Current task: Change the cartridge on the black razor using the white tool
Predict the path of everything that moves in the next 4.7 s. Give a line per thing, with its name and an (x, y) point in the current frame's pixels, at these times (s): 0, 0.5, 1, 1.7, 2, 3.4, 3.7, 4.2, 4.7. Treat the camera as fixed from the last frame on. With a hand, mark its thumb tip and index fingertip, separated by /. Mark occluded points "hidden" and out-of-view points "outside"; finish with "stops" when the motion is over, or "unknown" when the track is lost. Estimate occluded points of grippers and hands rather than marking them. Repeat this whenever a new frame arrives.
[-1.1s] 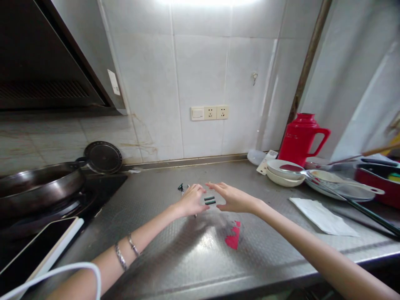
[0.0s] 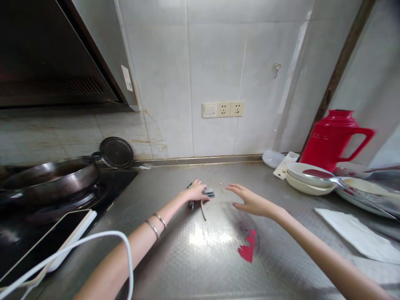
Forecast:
black and silver razor: (191, 198) (191, 198) (191, 198) (191, 198) (191, 198) (185, 180) (182, 184) stops
left hand: (210, 201)/(208, 190) (181, 185)/(181, 180) (172, 189)/(171, 186) (171, 190)/(171, 186) (176, 184)/(176, 184) (184, 173)/(186, 178) (184, 175)/(185, 179) (183, 177)/(188, 186) (182, 176)/(184, 186)
right hand: (235, 205)/(225, 189) (234, 187)/(230, 181) (233, 187)/(230, 184) stops

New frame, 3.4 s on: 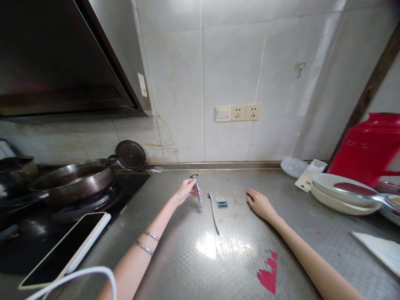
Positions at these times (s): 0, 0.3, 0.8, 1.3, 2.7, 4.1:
white toothbrush: (214, 213) (214, 213) (214, 213) (214, 213) (214, 213) (228, 169)
left hand: (196, 180)/(198, 185) (195, 182)/(197, 186) (195, 183)/(199, 194) (194, 182)/(196, 193) (200, 177)/(198, 178) (208, 181)/(203, 177)
right hand: (249, 197)/(246, 193) (249, 197)/(245, 193) (249, 197)/(245, 193) (249, 198)/(245, 193) (244, 192)/(240, 189) (233, 172)/(224, 169)

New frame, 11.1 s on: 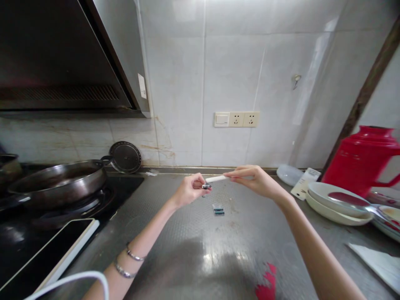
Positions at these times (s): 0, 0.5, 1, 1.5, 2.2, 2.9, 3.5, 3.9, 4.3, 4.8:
black and silver razor: (201, 189) (201, 189) (200, 188) (193, 184) (199, 187) (199, 189) (202, 192) (205, 194) (204, 193) (202, 193)
white toothbrush: (228, 177) (234, 177) (227, 167) (225, 166) (223, 168) (221, 179) (220, 183) (220, 184) (218, 186) (222, 186)
left hand: (212, 194)/(204, 188) (212, 193)/(203, 188) (208, 183)/(200, 181) (201, 176)/(198, 178) (203, 178)/(205, 183) (203, 180)/(205, 188) (205, 180)/(205, 189) (207, 180)/(210, 190) (206, 180)/(207, 189) (209, 180)/(209, 187)
right hand: (232, 180)/(224, 176) (236, 180)/(228, 176) (229, 172)/(221, 161) (226, 170)/(219, 161) (223, 170)/(217, 160) (220, 181)/(216, 172) (220, 194)/(217, 179) (222, 197)/(220, 180) (219, 197)/(215, 182) (222, 197)/(219, 180)

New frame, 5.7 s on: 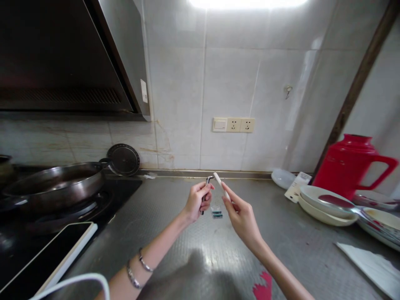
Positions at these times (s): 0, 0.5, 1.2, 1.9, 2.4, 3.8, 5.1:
black and silver razor: (204, 195) (204, 196) (206, 197) (203, 194) (202, 186) (210, 198) (206, 201)
white toothbrush: (224, 189) (222, 193) (228, 188) (239, 172) (236, 180) (237, 178) (226, 183)
left hand: (212, 185)/(212, 190) (212, 184)/(213, 190) (212, 186)/(214, 192) (208, 183)/(212, 188) (202, 179)/(207, 187) (211, 186)/(215, 198) (210, 185)/(214, 197)
right hand: (225, 199)/(222, 184) (225, 203)/(223, 187) (227, 198)/(226, 182) (237, 174)/(229, 169) (230, 179)/(229, 186) (230, 179)/(230, 183) (225, 182)/(226, 186)

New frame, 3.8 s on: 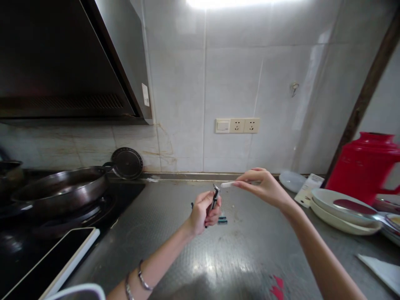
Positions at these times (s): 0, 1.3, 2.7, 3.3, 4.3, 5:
black and silver razor: (212, 205) (209, 208) (206, 192) stops
white toothbrush: (241, 183) (230, 189) (233, 191) (218, 218) (215, 225) (217, 219)
left hand: (214, 191)/(219, 204) (213, 191)/(217, 204) (211, 189)/(213, 188) (210, 193)/(211, 194) stops
right hand: (234, 185)/(235, 188) (229, 188)/(230, 191) (228, 181)/(223, 185) (215, 203)/(214, 216) (214, 206)/(213, 220) (215, 201)/(216, 214)

